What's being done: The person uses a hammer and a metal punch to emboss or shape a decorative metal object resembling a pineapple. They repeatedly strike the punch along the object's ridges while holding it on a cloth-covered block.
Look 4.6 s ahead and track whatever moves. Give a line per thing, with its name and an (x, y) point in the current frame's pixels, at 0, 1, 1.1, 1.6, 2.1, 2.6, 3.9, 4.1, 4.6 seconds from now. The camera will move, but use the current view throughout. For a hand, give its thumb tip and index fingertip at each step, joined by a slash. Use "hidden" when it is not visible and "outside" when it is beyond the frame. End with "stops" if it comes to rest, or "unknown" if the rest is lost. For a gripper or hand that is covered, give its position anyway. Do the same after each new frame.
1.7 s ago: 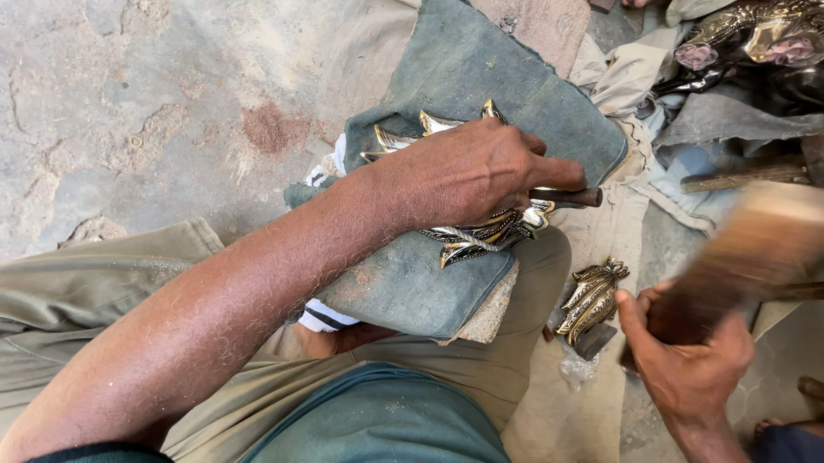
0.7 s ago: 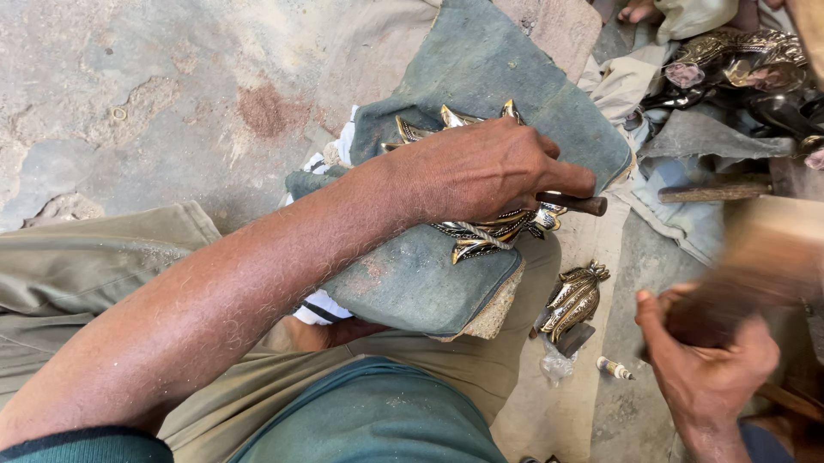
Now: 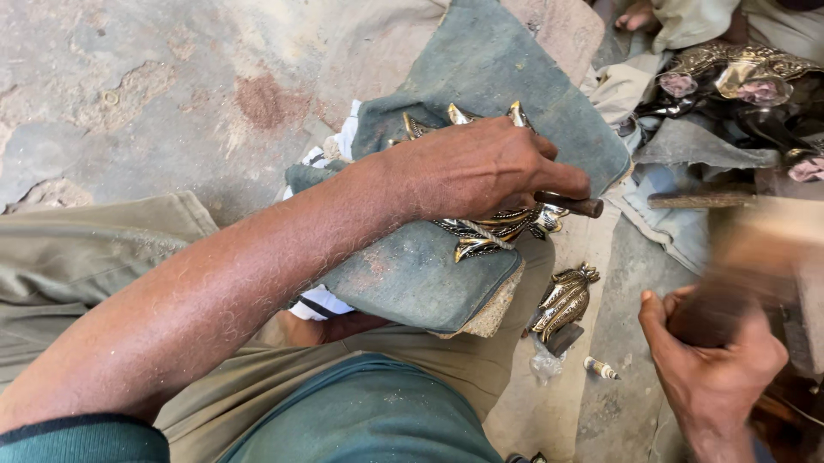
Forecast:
wooden mallet stick: (744, 274) (752, 262) (668, 251) (760, 275) (759, 320) (576, 285) (548, 276) (570, 310) (634, 301)
metal punch: (566, 203) (551, 195) (549, 194) (543, 193) (541, 191) (473, 94) (528, 211) (543, 206) (539, 203)
left hand: (538, 210)/(586, 190) (518, 199)/(571, 183) (515, 200)/(565, 180) (508, 197)/(557, 179) (499, 189)/(551, 180) (466, 134)/(481, 88) (502, 219)/(555, 199) (507, 221)/(561, 185) (501, 215)/(557, 189)
right hand: (645, 294)/(671, 292) (647, 286)/(671, 281) (651, 290)/(675, 282) (644, 284)/(673, 282) (637, 294)/(673, 284) (541, 299)/(551, 288) (542, 323)/(555, 301) (534, 299)/(550, 295) (568, 298)/(590, 290)

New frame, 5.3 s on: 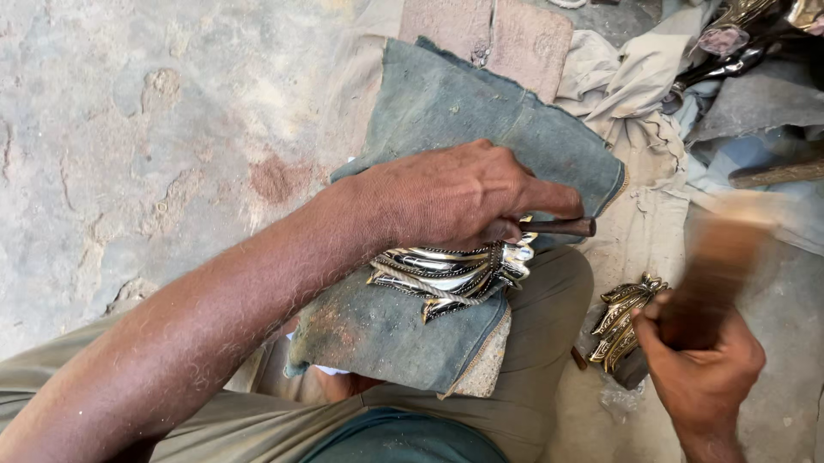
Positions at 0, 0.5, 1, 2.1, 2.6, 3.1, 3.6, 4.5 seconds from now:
wooden mallet stick: (715, 273) (744, 282) (697, 258) (747, 277) (667, 252) (751, 268) (672, 246) (712, 212)
metal punch: (556, 226) (554, 224) (543, 219) (532, 219) (531, 215) (525, 211) (523, 203) (506, 198)
left hand: (518, 244)/(582, 205) (517, 244)/(580, 198) (511, 241)/(562, 194) (501, 237)/(556, 193) (501, 234)/(553, 190) (495, 232)/(545, 187) (485, 219)/(529, 185) (485, 219)/(520, 179)
right hand: (642, 313)/(669, 300) (650, 304)/(671, 310) (670, 309)/(691, 302) (656, 294)/(682, 288) (679, 299)/(704, 293) (677, 293)/(707, 285) (675, 289)/(708, 284) (672, 276)/(701, 271)

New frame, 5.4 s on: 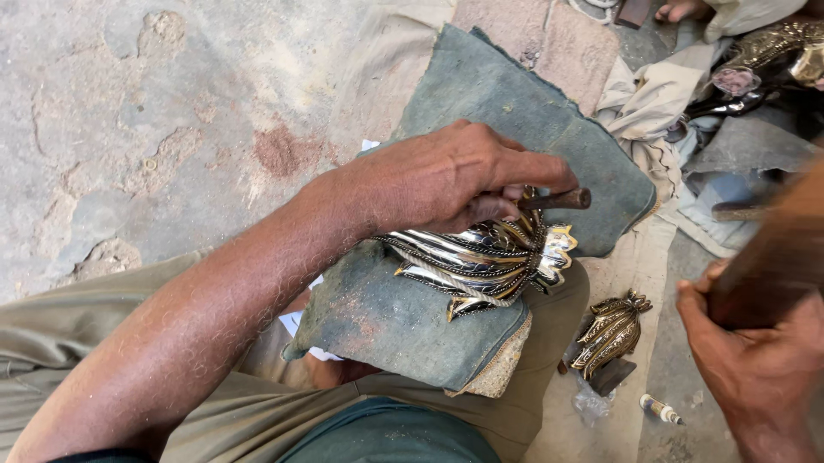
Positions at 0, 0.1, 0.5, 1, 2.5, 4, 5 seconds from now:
wooden mallet stick: (772, 255) (688, 237) (685, 238) (767, 253) (494, 403) stops
metal punch: (552, 201) (550, 200) (548, 198) (544, 194) (329, 211) (418, 136) (392, 243)
thin white cord: (461, 283) (461, 283) (461, 283) (461, 283) (454, 258) (483, 269) (483, 269)
left hand: (526, 220)/(574, 184) (524, 216)/(573, 185) (521, 215)/(570, 184) (520, 212)/(567, 181) (347, 220)/(344, 197) (432, 156)/(438, 114) (404, 253)/(413, 235)
right hand: (679, 281)/(707, 273) (683, 285)/(709, 276) (684, 280)/(707, 270) (678, 273)/(709, 271) (595, 305)/(596, 290) (614, 214)/(674, 184) (542, 67)/(576, 33)

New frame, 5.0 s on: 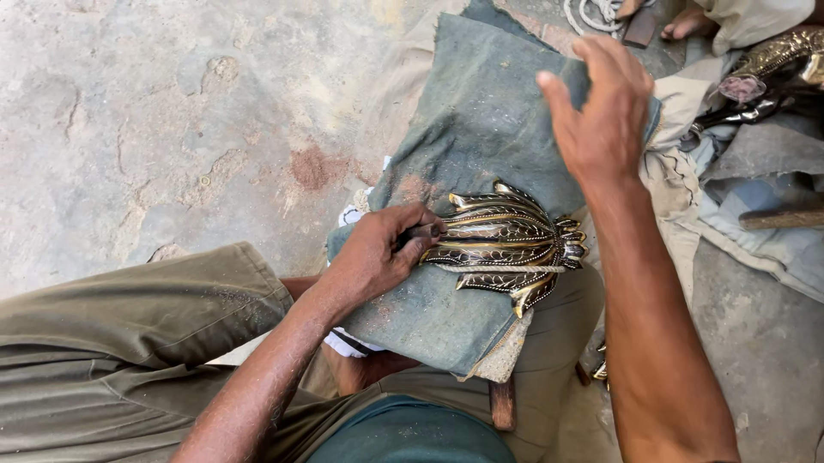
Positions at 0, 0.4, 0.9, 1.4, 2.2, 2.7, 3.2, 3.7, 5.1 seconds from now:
wooden mallet stick: (502, 399) (502, 399) (502, 399) (502, 399) (502, 399) (502, 399) (528, 363) (555, 335) (691, 201)
metal punch: (418, 234) (425, 228) (409, 206) (371, 215) (368, 213) (353, 214) (469, 198) (513, 179) (560, 202)
large pineapple-like brass ornament: (506, 244) (506, 243) (511, 243) (523, 240) stops
left hand: (429, 243)/(437, 227) (438, 240)/(431, 233) (443, 235)/(436, 228) (384, 234)/(391, 222) (386, 227)/(382, 223) (363, 222)/(363, 211) (476, 223)/(480, 213) (501, 214)/(517, 188) (530, 211)/(573, 187)
right hand: (546, 82)/(573, 54) (510, 114)/(541, 81) (614, 238)/(614, 236) (513, 243)/(514, 240) (499, 244)/(499, 237) (501, 237)/(500, 228) (504, 261)/(506, 247) (528, 355)/(532, 327) (671, 287)/(689, 266)

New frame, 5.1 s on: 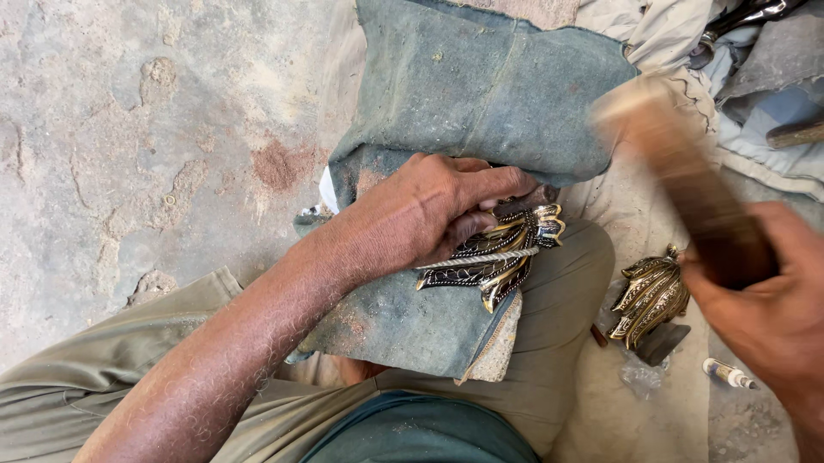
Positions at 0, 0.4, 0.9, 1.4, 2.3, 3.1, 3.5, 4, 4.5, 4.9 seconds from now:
wooden mallet stick: (689, 183) (778, 171) (768, 157) (685, 187) (643, 184) (615, 198) (613, 177) (643, 171) (696, 161) (699, 141)
metal punch: (520, 203) (520, 195) (517, 195) (516, 201) (497, 204) (490, 200) (487, 196) (480, 200) (475, 202) (470, 204)
left hand: (488, 216)/(533, 185) (490, 217)/(530, 174) (488, 218)/(529, 177) (489, 225)/(517, 188) (476, 231)/(507, 189) (464, 228)/(496, 182) (463, 226)/(494, 186) (457, 230)/(483, 188) (448, 235)/(475, 191) (444, 236)/(479, 188)
right hand: (686, 264)/(706, 241) (693, 260)/(717, 241) (677, 257)/(702, 222) (685, 242)/(718, 208) (671, 251)/(685, 216) (677, 238)/(698, 214) (654, 230)/(681, 202) (656, 241)/(674, 210) (645, 235)/(672, 212) (638, 237)/(656, 217)

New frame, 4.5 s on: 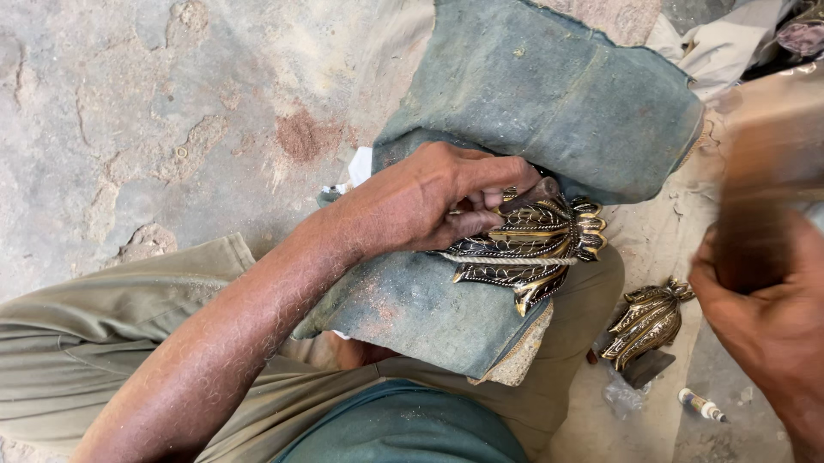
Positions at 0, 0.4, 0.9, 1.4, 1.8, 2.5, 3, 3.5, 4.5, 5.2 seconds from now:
wooden mallet stick: (760, 186) (768, 168) (644, 210) (753, 179) (704, 182) (702, 180) (651, 190) (740, 183) (707, 192) (632, 208)
metal punch: (528, 197) (524, 197) (518, 196) (516, 194) (514, 193) (516, 192) (515, 190) (508, 192) (499, 198) (496, 198)
left hand: (493, 226)/(532, 186) (489, 226)/(537, 183) (487, 224)/(528, 178) (486, 225)/(534, 180) (479, 221)/(531, 181) (485, 222)/(523, 182) (481, 221)/(531, 173) (470, 222)/(531, 172) (465, 222)/(521, 186) (456, 220)/(519, 183)
right hand: (678, 251)/(709, 233) (669, 253)/(692, 236) (674, 257)/(694, 241) (674, 257)/(698, 241) (665, 256)/(686, 239) (655, 250)/(673, 240) (665, 254)/(677, 239) (649, 254)/(669, 232) (648, 257)/(676, 245) (626, 263)/(650, 246)

